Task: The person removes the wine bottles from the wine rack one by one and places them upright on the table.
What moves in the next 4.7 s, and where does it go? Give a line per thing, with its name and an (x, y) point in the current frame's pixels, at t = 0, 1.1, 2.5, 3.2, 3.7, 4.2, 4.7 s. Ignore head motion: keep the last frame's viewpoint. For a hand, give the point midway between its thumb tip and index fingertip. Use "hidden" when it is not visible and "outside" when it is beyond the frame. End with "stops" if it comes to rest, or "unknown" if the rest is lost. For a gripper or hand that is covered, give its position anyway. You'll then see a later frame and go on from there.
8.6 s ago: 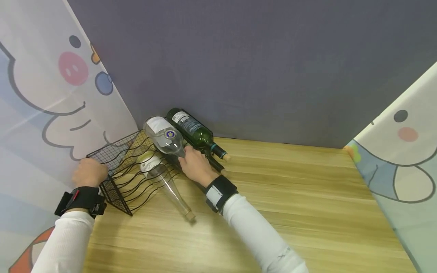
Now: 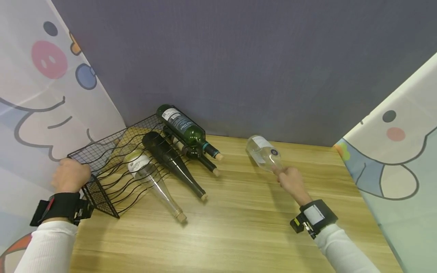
wide clear glass bottle with white label and blue emblem: (265, 154) (272, 151) (267, 151) (256, 153) (251, 151) (254, 154) (255, 159)
right hand: (278, 176) (297, 158) (287, 144) (259, 147) (253, 142) (260, 140) (259, 137)

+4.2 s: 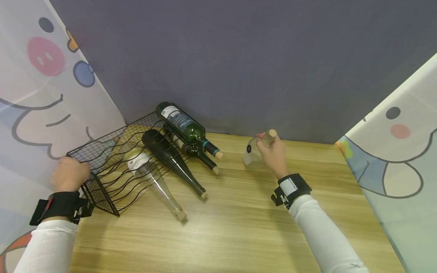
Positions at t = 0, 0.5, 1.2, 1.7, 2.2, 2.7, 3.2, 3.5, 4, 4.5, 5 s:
wide clear glass bottle with white label and blue emblem: (255, 152) (256, 157) (256, 157) (258, 157) (274, 156) (289, 156) (300, 156) (309, 157) (322, 160) (327, 162) (330, 161)
right hand: (260, 138) (260, 135) (259, 137) (263, 138) (282, 137) (301, 136) (315, 136) (327, 136) (343, 139) (351, 141) (365, 132)

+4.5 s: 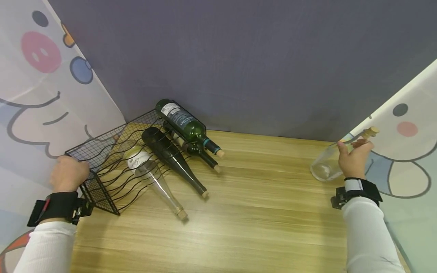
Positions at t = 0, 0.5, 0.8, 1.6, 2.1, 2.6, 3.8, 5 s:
right hand: (356, 140) (371, 130) (374, 115) (267, 95) (220, 119) (205, 138) (207, 145) (217, 152)

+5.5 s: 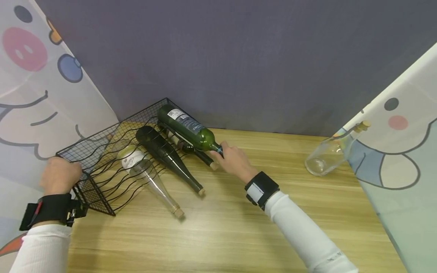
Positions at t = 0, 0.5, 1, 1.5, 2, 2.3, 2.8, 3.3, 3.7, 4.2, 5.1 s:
large green wine bottle with blue and white label: (189, 129) (193, 132) (196, 134) (199, 136) (198, 137) (197, 132) (198, 128) (205, 125) (213, 120) (225, 119) (232, 125)
right hand: (215, 152) (220, 159) (224, 162) (227, 162) (226, 162) (227, 161) (229, 158) (235, 155) (242, 153) (251, 151) (257, 155)

